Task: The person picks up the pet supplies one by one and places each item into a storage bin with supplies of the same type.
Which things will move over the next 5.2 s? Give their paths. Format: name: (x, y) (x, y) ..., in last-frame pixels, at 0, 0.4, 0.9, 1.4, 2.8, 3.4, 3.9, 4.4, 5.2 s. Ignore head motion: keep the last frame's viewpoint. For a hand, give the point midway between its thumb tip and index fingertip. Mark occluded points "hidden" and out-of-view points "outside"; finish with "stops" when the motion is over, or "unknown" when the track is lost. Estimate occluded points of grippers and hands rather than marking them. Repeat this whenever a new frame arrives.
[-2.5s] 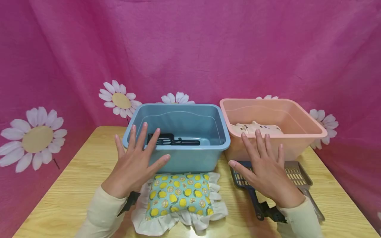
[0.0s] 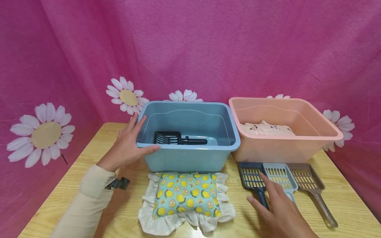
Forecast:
dark blue litter scoop: (255, 184) (255, 184) (255, 184) (255, 184) (257, 185) (256, 186) (258, 186) (261, 186) (266, 180)
right hand: (253, 181) (255, 186) (255, 190) (256, 193) (266, 195) (270, 194) (270, 193) (274, 193) (281, 186)

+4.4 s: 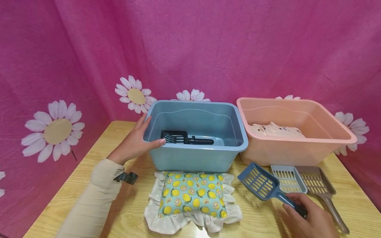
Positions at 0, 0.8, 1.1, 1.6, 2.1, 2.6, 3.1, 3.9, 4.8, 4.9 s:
dark blue litter scoop: (269, 188) (275, 182) (280, 180) (283, 178) (279, 172) (267, 157) (255, 142) (234, 129) (212, 123) (211, 122)
right hand: (282, 196) (290, 189) (294, 187) (298, 185) (295, 177) (285, 163) (271, 148) (249, 133) (228, 126) (227, 126)

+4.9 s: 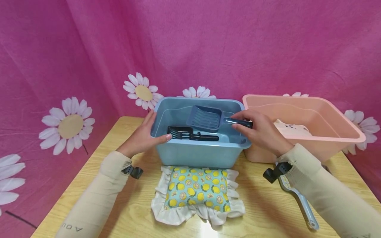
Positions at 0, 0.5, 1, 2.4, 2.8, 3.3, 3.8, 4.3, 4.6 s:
dark blue litter scoop: (217, 120) (212, 118) (204, 118) (197, 123) (196, 125) (195, 127) (191, 135) stops
right hand: (232, 124) (227, 122) (220, 121) (214, 124) (213, 125) (212, 126) stops

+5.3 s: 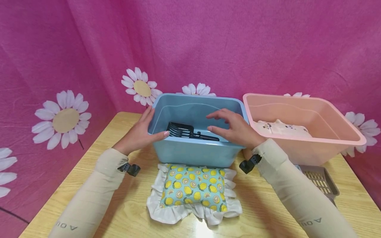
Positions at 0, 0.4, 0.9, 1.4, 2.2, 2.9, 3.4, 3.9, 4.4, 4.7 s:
right hand: (209, 124) (213, 124) (220, 126) (230, 129) (248, 139) (259, 147) (266, 156) (271, 161) (277, 165) (279, 169)

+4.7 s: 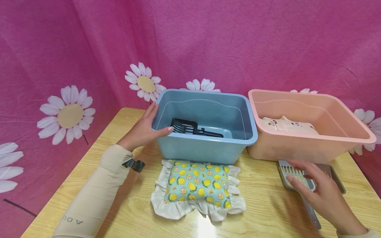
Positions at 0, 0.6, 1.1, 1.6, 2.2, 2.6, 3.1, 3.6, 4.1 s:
right hand: (285, 167) (287, 172) (294, 177) (300, 183) (301, 189) (300, 190) (301, 192) stops

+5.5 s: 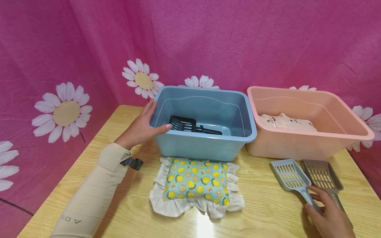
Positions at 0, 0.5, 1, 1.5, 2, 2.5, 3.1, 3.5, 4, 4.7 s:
light blue litter scoop: (297, 183) (296, 184) (295, 185) (295, 185) (294, 185) (293, 184) (294, 183) (295, 181) (295, 177) (296, 172)
right hand: (303, 190) (306, 191) (306, 190) (306, 191) (305, 189) (304, 188) (304, 187) (304, 185) (305, 181) (306, 175)

